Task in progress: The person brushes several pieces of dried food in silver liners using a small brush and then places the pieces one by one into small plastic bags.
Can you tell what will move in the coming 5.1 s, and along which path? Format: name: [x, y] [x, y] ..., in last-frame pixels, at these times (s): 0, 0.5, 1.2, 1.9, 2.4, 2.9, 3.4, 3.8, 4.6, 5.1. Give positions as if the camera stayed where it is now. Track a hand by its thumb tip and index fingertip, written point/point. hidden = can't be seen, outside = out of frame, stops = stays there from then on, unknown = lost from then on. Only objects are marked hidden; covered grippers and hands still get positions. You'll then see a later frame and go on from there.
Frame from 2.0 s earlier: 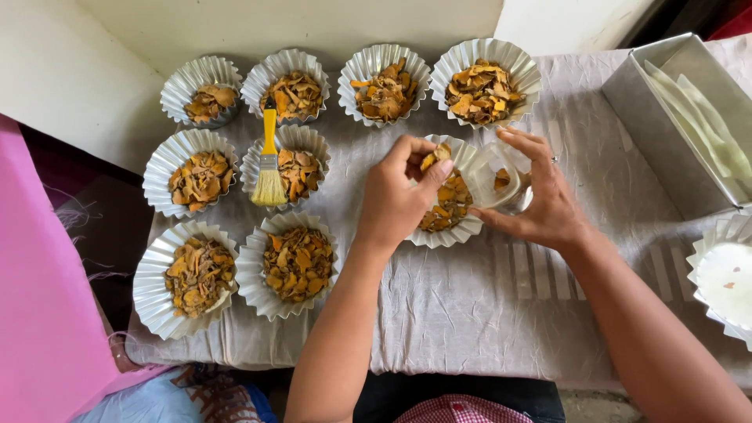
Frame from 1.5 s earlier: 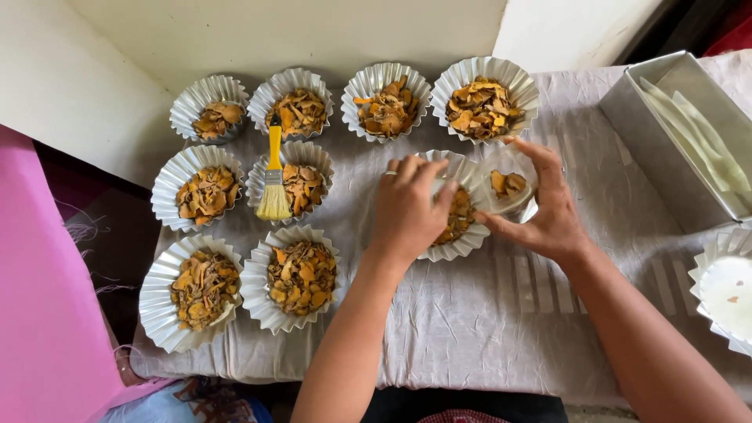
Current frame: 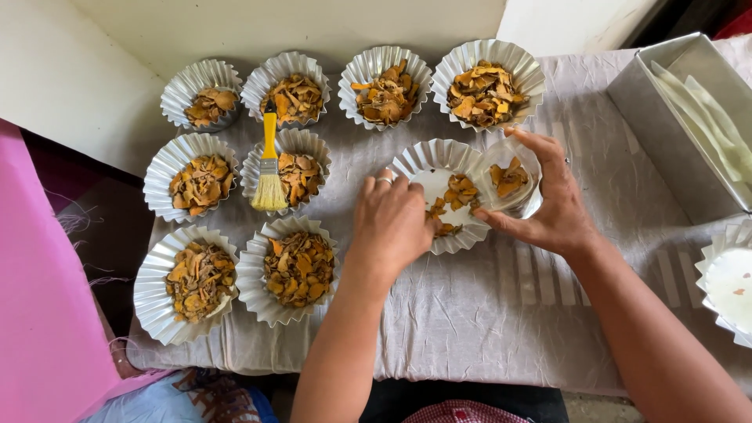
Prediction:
small clear plastic bag: [505, 179] [505, 181] [489, 179] [514, 169] [514, 170] [489, 181] [492, 181] [496, 181] stops
left hand: [431, 221]/[416, 202] [427, 215]/[432, 209] [456, 168]/[455, 153] [437, 168]/[448, 152] [453, 213]/[451, 189] [438, 205]/[446, 198] [437, 191]/[444, 182] [482, 177]/[483, 153] [470, 212]/[458, 179] [456, 216]/[446, 193]
right hand: [477, 215]/[517, 131] [477, 218]/[513, 133] [464, 218]/[493, 135] [485, 205]/[528, 122] [485, 209]/[528, 124] [465, 223]/[493, 138] [465, 224]/[494, 138] [468, 218]/[497, 136] [474, 214]/[511, 131] [471, 215]/[507, 131]

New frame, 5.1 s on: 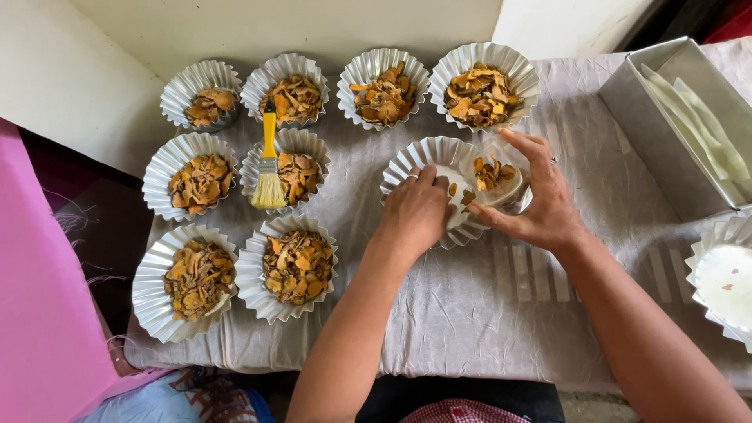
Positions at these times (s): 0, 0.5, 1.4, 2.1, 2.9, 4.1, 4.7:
left hand: [453, 214]/[442, 192] [441, 204]/[443, 195] [431, 183]/[451, 171] [430, 224]/[437, 200] [446, 210]/[446, 206] [463, 175]/[487, 160] [424, 199]/[438, 189]
right hand: [468, 212]/[502, 129] [466, 215]/[497, 131] [479, 201]/[520, 116] [477, 205]/[517, 122] [474, 211]/[510, 125] [470, 213]/[499, 133] [474, 211]/[511, 129]

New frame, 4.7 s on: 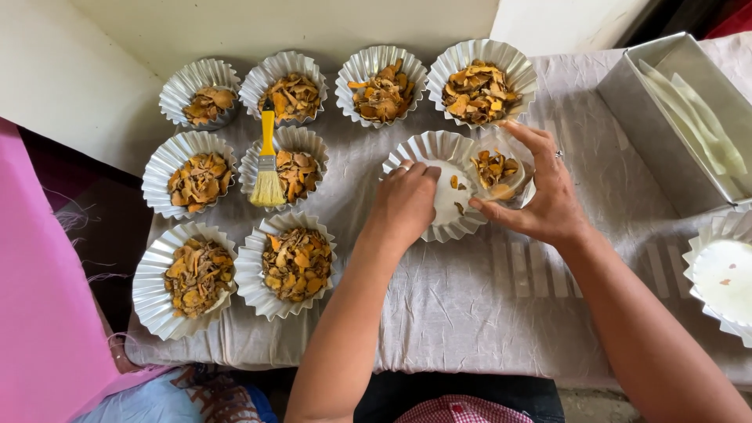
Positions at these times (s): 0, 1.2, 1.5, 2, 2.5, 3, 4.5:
left hand: [423, 196]/[437, 185] [449, 192]/[456, 192] [440, 158]/[442, 152] [455, 168]/[458, 157] [429, 208]/[435, 204] [468, 160]/[475, 149] [485, 213]/[480, 136]

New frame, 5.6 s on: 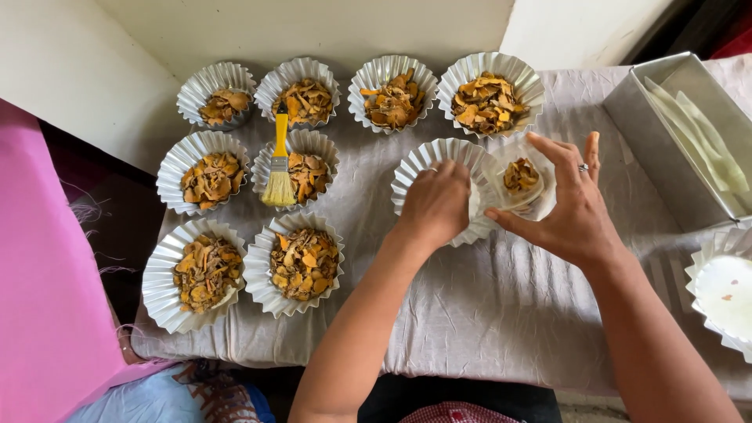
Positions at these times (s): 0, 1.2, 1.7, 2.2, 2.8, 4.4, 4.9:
small clear plastic bag: [517, 179] [528, 194] [526, 222] [526, 220] [507, 238] hidden hidden
left hand: [451, 200]/[465, 181] [526, 239]/[516, 180] [517, 255]/[522, 210] [491, 218]/[486, 210] [496, 227]/[481, 221] [452, 227]/[439, 212] [448, 244]/[437, 235]
right hand: [495, 222]/[533, 139] [554, 274]/[630, 141] [553, 190]/[535, 183] [548, 197]/[534, 175] [510, 214]/[524, 225] unknown

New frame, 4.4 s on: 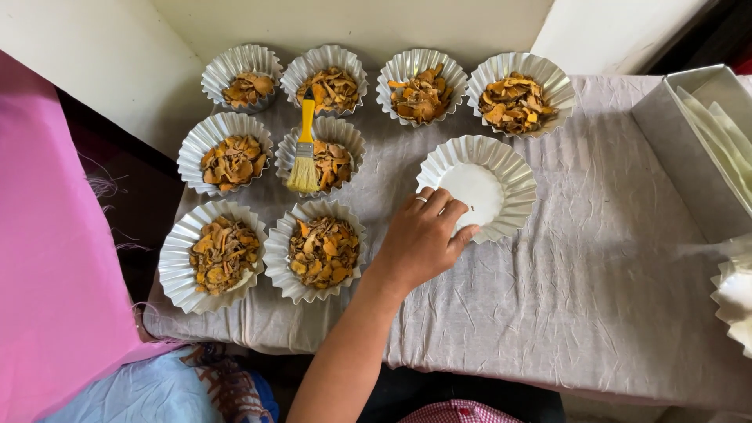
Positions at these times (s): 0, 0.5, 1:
left hand: [476, 227]/[464, 211] [468, 245]/[457, 235] [489, 252]/[483, 227]

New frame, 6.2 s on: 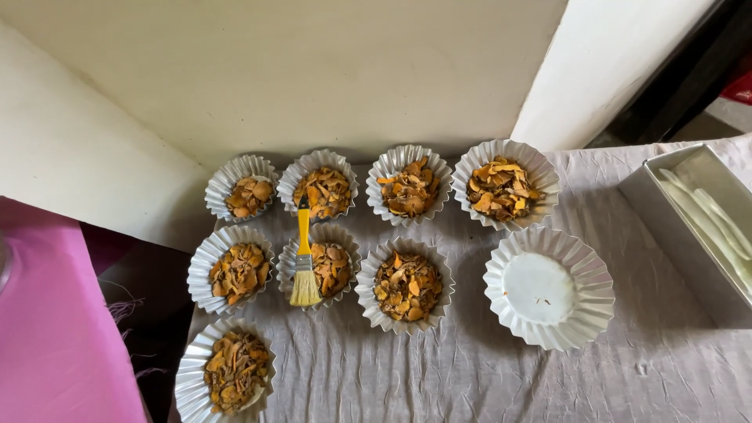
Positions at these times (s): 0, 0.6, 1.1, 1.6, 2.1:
fluted silver tin with white base: [549, 288] [549, 288] [549, 288] [529, 286] [535, 293]
fluted silver tin of dried slices: [404, 286] [404, 286] [404, 286] [407, 280] [426, 281]

